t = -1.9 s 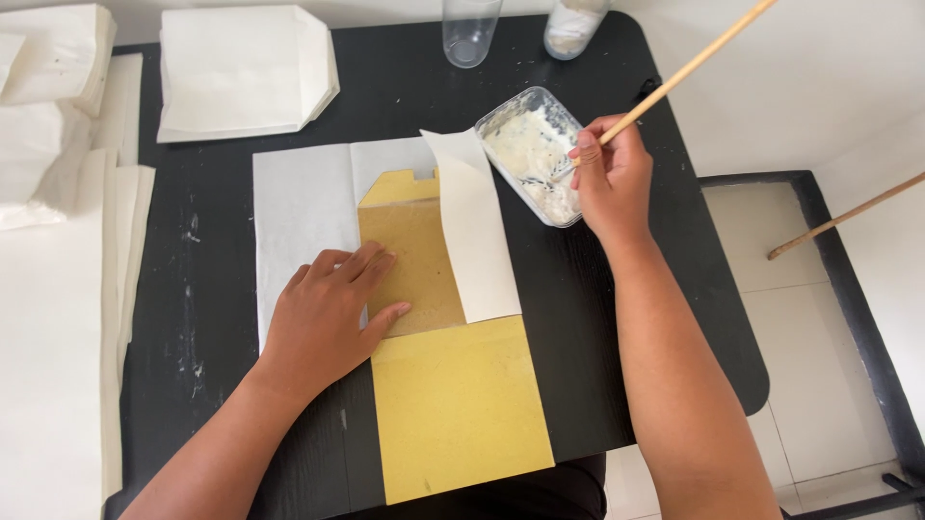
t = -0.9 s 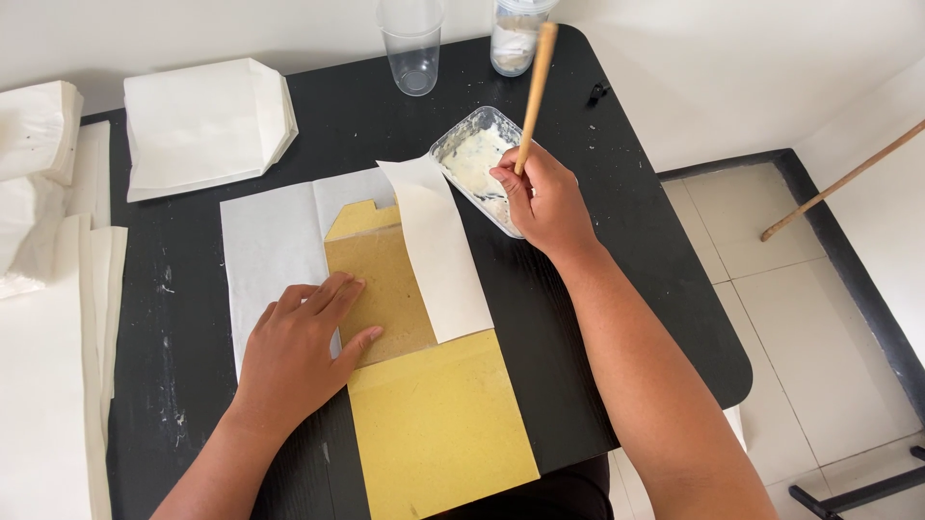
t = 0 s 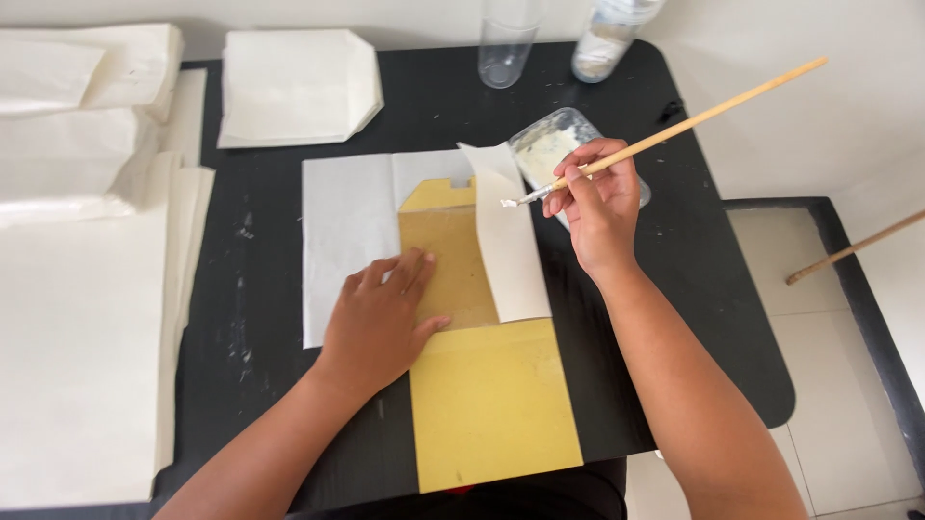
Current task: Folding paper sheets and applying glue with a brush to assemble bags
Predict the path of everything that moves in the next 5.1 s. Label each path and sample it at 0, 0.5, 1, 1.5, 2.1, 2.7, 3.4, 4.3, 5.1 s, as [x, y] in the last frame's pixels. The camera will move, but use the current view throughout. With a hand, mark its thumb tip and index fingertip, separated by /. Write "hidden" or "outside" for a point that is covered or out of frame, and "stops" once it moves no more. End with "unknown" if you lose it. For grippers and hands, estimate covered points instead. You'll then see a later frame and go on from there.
long wooden glue brush: [662, 136] [424, 97] [399, 101] [395, 114] [402, 106] [398, 113] [392, 89] [386, 90] [385, 100]
left hand: [444, 320]/[429, 261] [450, 319]/[437, 260] [444, 300]/[401, 233] stops
right hand: [570, 166]/[584, 155] [367, 157]/[363, 143] [332, 164]/[333, 145] [321, 173]/[323, 161] [325, 155]/[332, 147] [323, 166]/[324, 156] [320, 149]/[337, 147] [322, 152]/[335, 147] [318, 177]/[326, 172]

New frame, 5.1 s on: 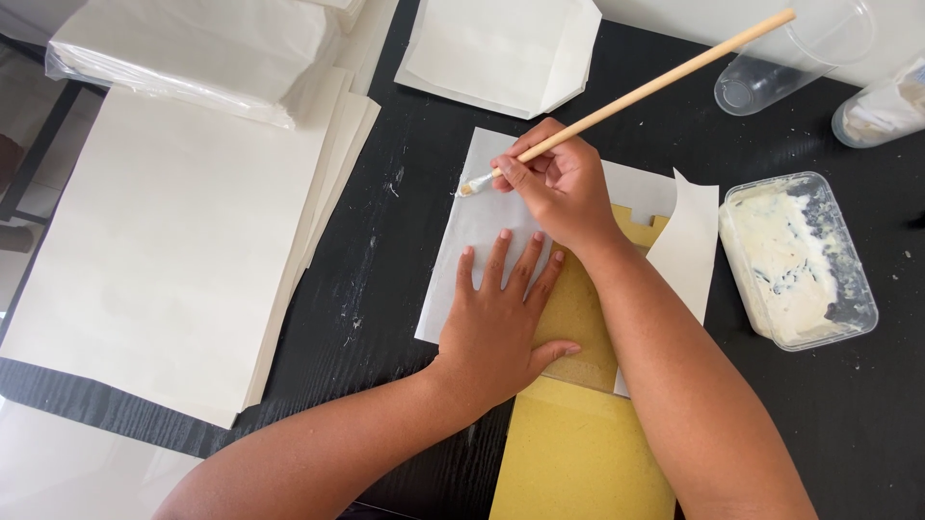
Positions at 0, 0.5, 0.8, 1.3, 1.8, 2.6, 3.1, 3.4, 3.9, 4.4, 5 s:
long wooden glue brush: [622, 103] [638, 118] [639, 133] [631, 115] [633, 125] [627, 150] [627, 152] [621, 163] [608, 177] [622, 154] [629, 166]
right hand: [500, 163]/[511, 161] [520, 141]/[535, 136] [518, 149]/[531, 143] [517, 127]/[531, 129] [520, 129]/[526, 131] [520, 132]/[521, 122] [524, 161]/[529, 155] [517, 150]/[530, 138] [516, 136]/[528, 135] stops

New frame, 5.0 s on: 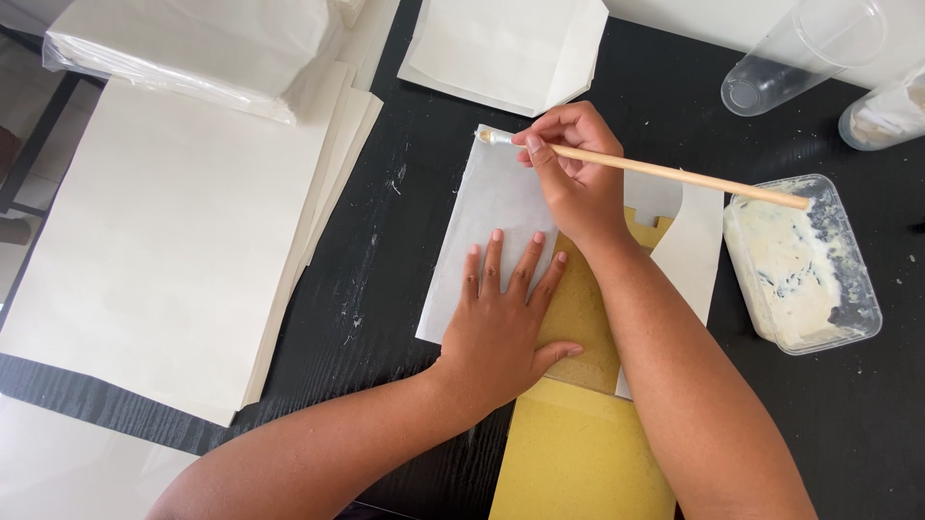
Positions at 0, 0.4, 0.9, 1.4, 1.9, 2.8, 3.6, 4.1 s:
long wooden glue brush: [636, 166] [627, 156] [630, 170] [618, 235] outside [858, 250] [837, 259] [871, 284]
left hand: [586, 349]/[560, 255] [588, 350]/[562, 255] [586, 348]/[580, 261] [577, 347]/[558, 271] [571, 343]/[580, 268] [576, 354]/[579, 273] [580, 357]/[577, 273] [574, 353]/[586, 275]
right hand: [526, 135]/[536, 128] [508, 182]/[505, 173] [553, 121]/[556, 114] [454, 203]/[453, 186] outside [846, 241]/[834, 218] [762, 250]/[839, 189] [707, 257]/[767, 168]

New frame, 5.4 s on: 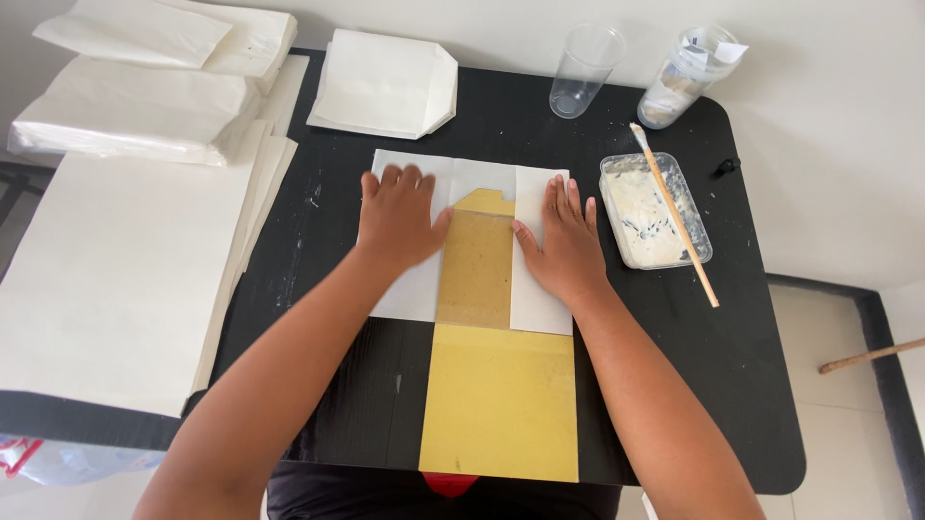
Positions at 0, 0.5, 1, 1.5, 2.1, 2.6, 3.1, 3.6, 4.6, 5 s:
white paper sheet: [465, 240] [463, 243] [459, 239] [456, 240] [463, 240] [499, 242] stops
left hand: [449, 213]/[429, 184] [458, 169]/[436, 146] [445, 160]/[419, 165] [476, 151]/[453, 158] [395, 282]/[389, 229] [451, 303]/[458, 240] [454, 302]/[474, 245] [469, 305]/[498, 264] [524, 387]/[523, 312] [521, 386]/[517, 315]
right hand: [512, 222]/[549, 187] [514, 222]/[549, 186] [515, 222]/[548, 186] [514, 222]/[547, 186] [514, 219]/[548, 185] [516, 220]/[547, 185] [533, 217]/[546, 184] stops

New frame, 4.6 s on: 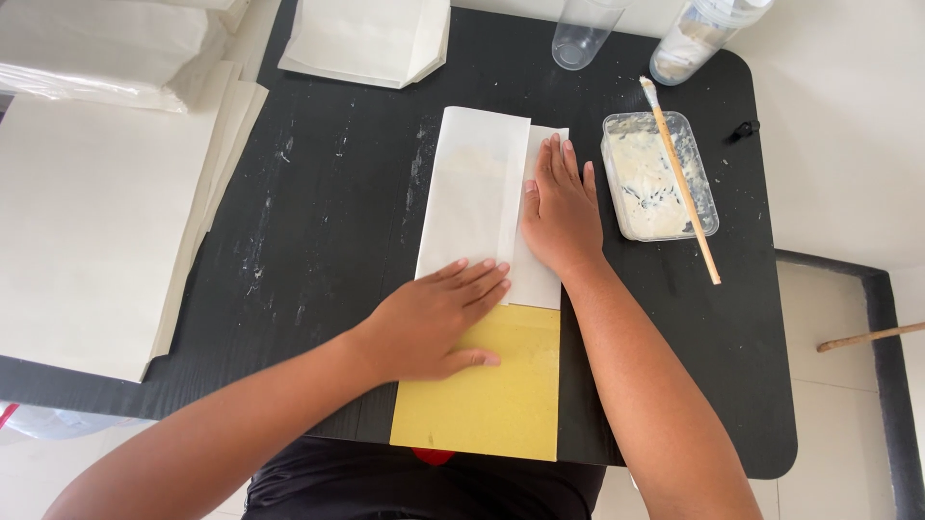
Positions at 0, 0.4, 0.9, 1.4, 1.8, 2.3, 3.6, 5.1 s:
left hand: [503, 366]/[508, 286] [500, 366]/[501, 289] [509, 244]/[518, 202] [528, 167]/[530, 135] [519, 227]/[526, 175] [499, 328]/[514, 270] [518, 257]/[523, 203] [506, 258]/[524, 216]

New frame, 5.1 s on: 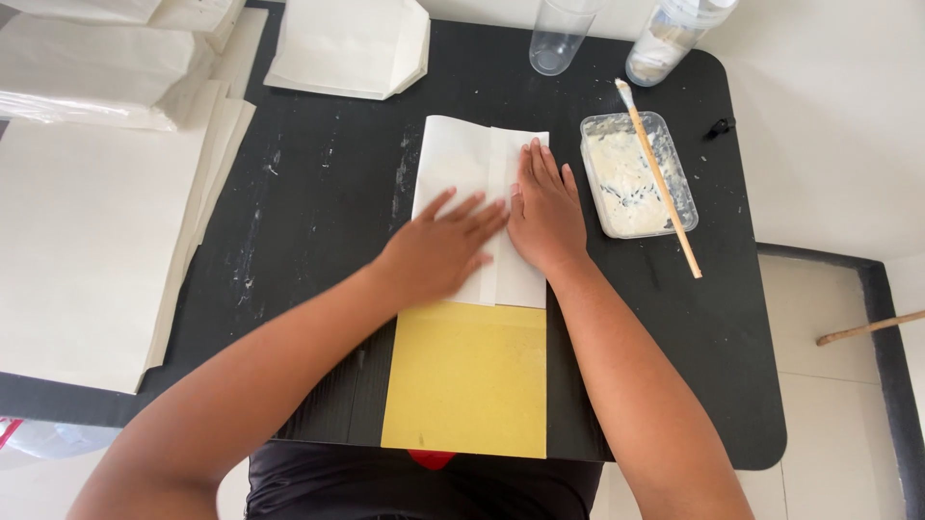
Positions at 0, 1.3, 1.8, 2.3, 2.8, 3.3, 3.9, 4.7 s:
left hand: [489, 257]/[506, 217] [505, 238]/[510, 178] [468, 327]/[481, 274] [476, 200]/[475, 156] [465, 178]/[442, 159] [459, 173]/[442, 158] [459, 174]/[445, 150] [452, 213]/[471, 202]
right hand: [516, 188]/[523, 151] [517, 187]/[522, 150] [505, 187]/[514, 153] [501, 191]/[519, 160] [514, 180]/[524, 173] [511, 184]/[531, 171] [504, 183]/[534, 168] [530, 201]/[499, 186]

